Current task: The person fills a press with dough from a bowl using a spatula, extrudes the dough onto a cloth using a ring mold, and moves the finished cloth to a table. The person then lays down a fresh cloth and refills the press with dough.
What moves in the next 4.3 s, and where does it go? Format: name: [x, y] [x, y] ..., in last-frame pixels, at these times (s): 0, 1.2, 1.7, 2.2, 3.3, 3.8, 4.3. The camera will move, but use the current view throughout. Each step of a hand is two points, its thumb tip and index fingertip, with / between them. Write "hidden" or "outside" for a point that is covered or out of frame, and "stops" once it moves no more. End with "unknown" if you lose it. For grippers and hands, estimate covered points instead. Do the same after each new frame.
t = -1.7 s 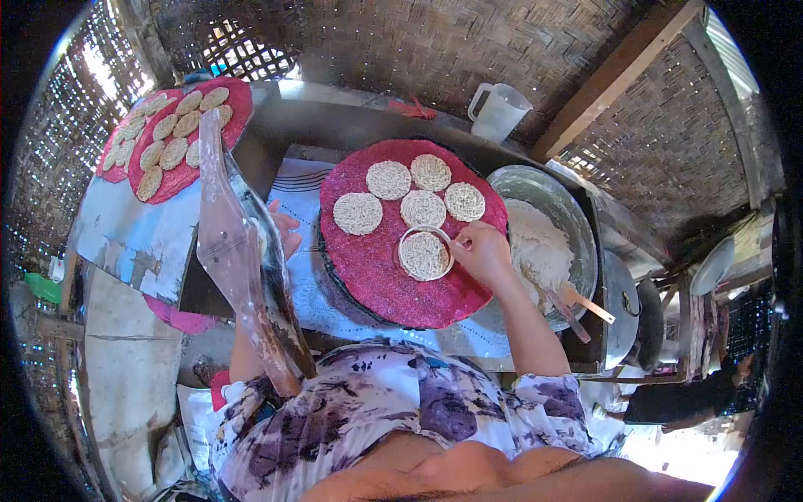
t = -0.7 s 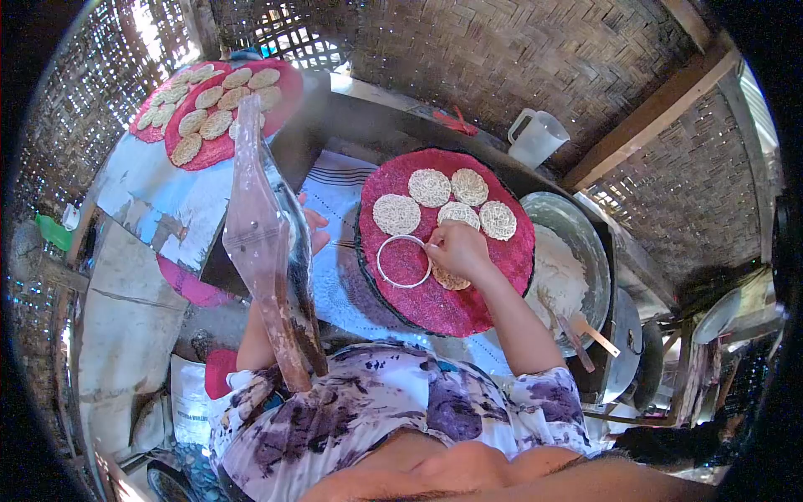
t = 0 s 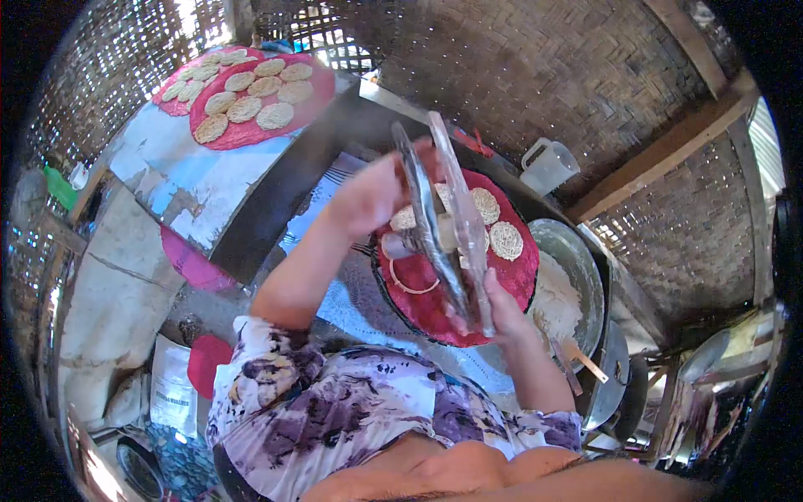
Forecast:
metal press barrel with handles: [427, 232] [431, 257] [420, 238] [545, 324] [584, 332] [579, 318] [541, 299]
press plunger with wooden handles: [464, 223] [450, 240] [438, 220] [564, 305] [627, 343] [591, 357] [559, 339]
wooden-handled metal spatula: [566, 370] [566, 370] [566, 370] [566, 370] [566, 370] [610, 348] [593, 343]
left hand: [416, 166]/[436, 150] [364, 147]/[394, 155] [346, 108]/[409, 112] [533, 305]/[536, 291] [608, 323]/[612, 310] [589, 337]/[593, 313] [553, 292]/[552, 287]
right hand: [494, 269]/[444, 288] [487, 269]/[487, 291] [476, 262]/[465, 282] [586, 298]/[621, 268] [572, 344]/[574, 339] [601, 336]/[600, 337] [580, 337]/[581, 335]

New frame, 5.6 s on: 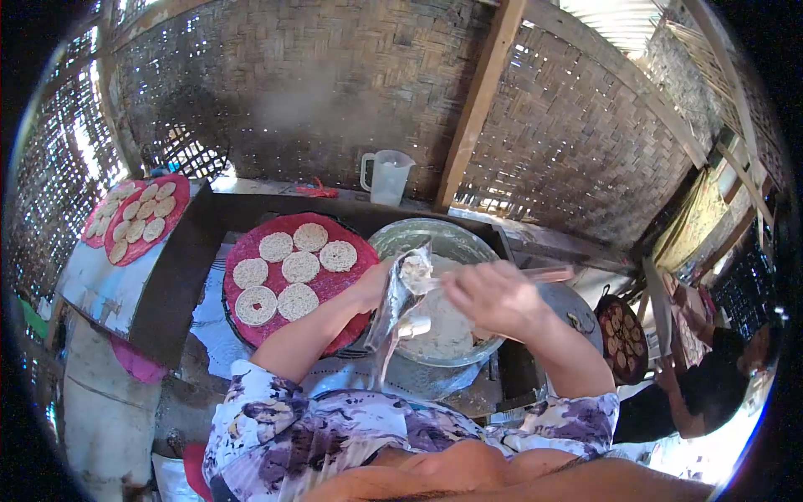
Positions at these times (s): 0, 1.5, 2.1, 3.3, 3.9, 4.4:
metal press barrel with handles: [404, 286] [392, 280] [413, 283] [418, 249] [419, 263] [372, 211]
press plunger with wooden handles: [395, 333] [393, 324] [409, 328] [428, 294] [425, 308] [394, 287]
wooden-handled metal spatula: [492, 277] [475, 271] [503, 264] [503, 275] [504, 289] [478, 296]
left hand: [419, 286]/[422, 275] [399, 275]/[405, 265] [427, 281]/[430, 269] [426, 236]/[435, 234] [435, 236]/[443, 230] [364, 234]/[376, 236]
right hand: [465, 288]/[459, 284] [488, 279]/[492, 271] [456, 280]/[456, 274] [494, 282]/[501, 277] [498, 294]/[503, 290] [469, 304]/[474, 295]

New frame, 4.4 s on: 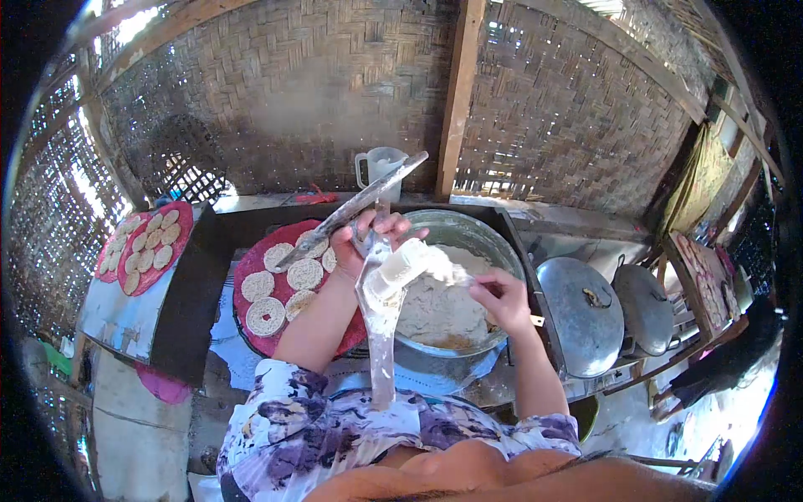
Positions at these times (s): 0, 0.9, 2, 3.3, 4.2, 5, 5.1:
metal press barrel with handles: [354, 211] [249, 218] [216, 307] [242, 284] [228, 301] [212, 294] [198, 303]
press plunger with wooden handles: [385, 282] [342, 240] [224, 287] [261, 248] [237, 280] [208, 278] [178, 304]
wooden-handled metal spatula: [477, 282] [494, 299] [479, 338] stops
left hand: [349, 234]/[361, 235] [294, 222]/[288, 204] [235, 328]/[231, 290] [194, 230]/[210, 208] [181, 252]/[189, 254] [230, 286]/[218, 265] [212, 295]/[200, 280]
right hand: [470, 291]/[475, 281] [491, 306]/[499, 298] [242, 338]/[217, 275] [299, 269]/[308, 286] [269, 308]/[281, 313] [234, 287]/[241, 276] [264, 292]/[272, 287]

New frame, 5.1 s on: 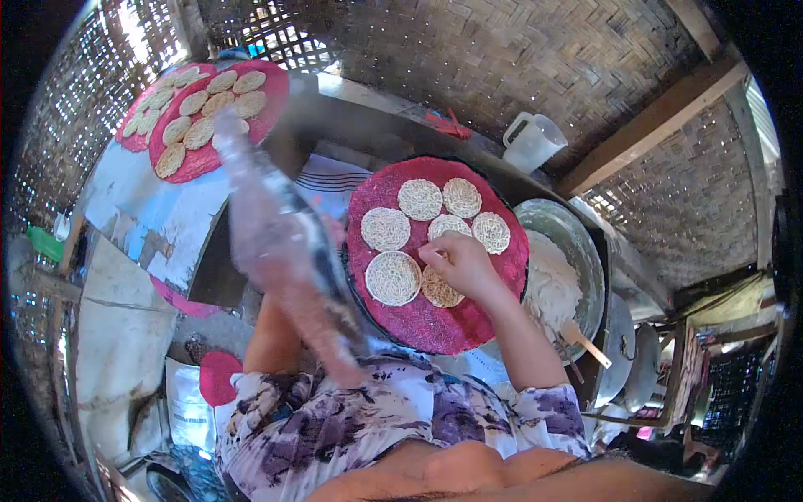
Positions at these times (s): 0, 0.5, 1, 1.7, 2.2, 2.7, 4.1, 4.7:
white ring mold: [393, 277] [394, 279] [501, 271] [480, 275] [454, 287] stops
metal press barrel with handles: [307, 245] [252, 270] [253, 269] [270, 265] [290, 280] [355, 279] [466, 283] [478, 289]
press plunger with wooden handles: [270, 238] [214, 289] [209, 282] [227, 283] [241, 288] [310, 278] [497, 268] [503, 284]
left hand: [331, 238]/[319, 212] [296, 251]/[284, 253] [295, 254]/[279, 255] [312, 258]/[294, 256] [337, 266]/[314, 265] [380, 275]/[375, 252] [418, 152]/[440, 181] [436, 173]/[448, 204]
right hand: [420, 261]/[423, 250] [420, 265]/[426, 263] [529, 274]/[530, 278] [518, 273]/[521, 279] [519, 289]/[511, 291] [486, 361]/[474, 365] [523, 295]/[499, 321] [526, 316]/[515, 333]

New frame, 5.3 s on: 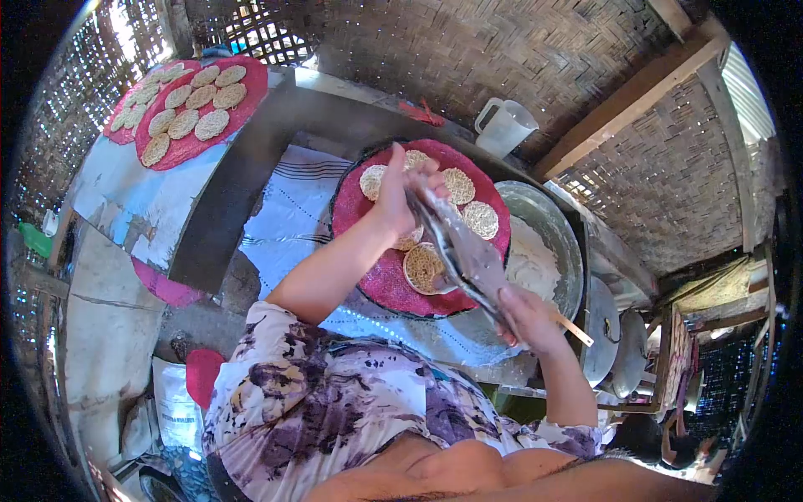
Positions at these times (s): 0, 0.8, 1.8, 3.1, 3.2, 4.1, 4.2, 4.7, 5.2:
white ring mold: [427, 269] [426, 269] [379, 273] [398, 280] stops
metal press barrel with handles: [449, 257] [250, 258] [264, 262] [487, 272] [510, 298] [440, 285] [427, 276] [413, 283] [471, 279]
press plunger with wooden handles: [474, 251] [214, 251] [231, 258] [626, 372] [633, 349] [510, 290] [500, 285] [490, 291] [522, 319]
wooden-handled metal spatula: [561, 341] [561, 341] [561, 341] [561, 341] [561, 341] [562, 324] [568, 318] [544, 317] [570, 324]
left hand: [399, 144]/[423, 169] [258, 238]/[255, 213] [279, 259]/[274, 237] [500, 298]/[509, 261] [524, 316]/[542, 269] [468, 286]/[458, 252] [454, 284]/[444, 251] [448, 293]/[429, 257] [498, 290]/[498, 247]
right hand: [503, 289]/[496, 306] [449, 249]/[456, 250] [401, 251]/[406, 250] [662, 360]/[680, 354] [670, 367]/[681, 374] [563, 321]/[563, 320] [574, 314]/[573, 315] [544, 313]/[544, 312] [579, 332]/[575, 330]

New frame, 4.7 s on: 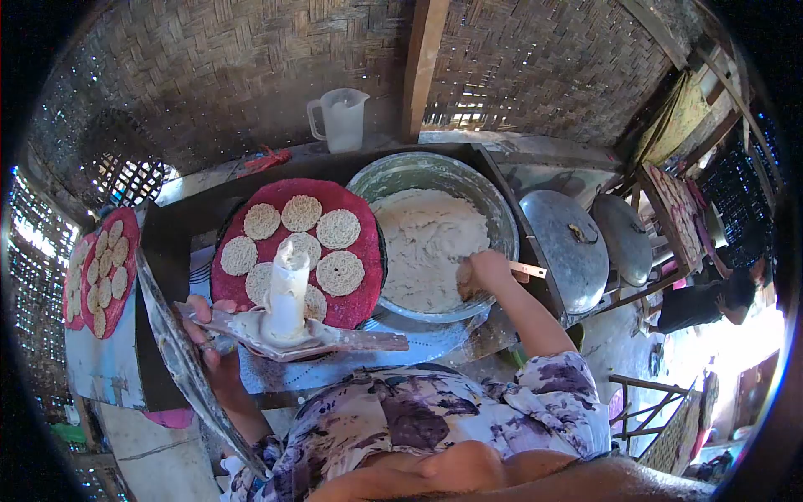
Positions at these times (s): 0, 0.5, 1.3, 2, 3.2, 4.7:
metal press barrel with handles: [186, 364] [237, 335] [397, 277] [401, 277] [410, 278] [385, 243]
press plunger with wooden handles: [287, 326] [337, 336] [380, 341] [383, 338] [393, 339] [410, 308]
wooden-handled metal spatula: [487, 270] [501, 271] [512, 277] [513, 256] [496, 258] [478, 273]
left hand: [218, 358]/[204, 333] [270, 330]/[259, 286] [414, 283]/[403, 253] [413, 282]/[400, 253] [421, 287]/[412, 259] [392, 230]/[399, 217]
right hand: [476, 269]/[477, 267] [501, 280]/[503, 276] [450, 308]/[441, 296] [490, 290]/[496, 269] [495, 274]/[517, 259] [469, 287]/[478, 275]

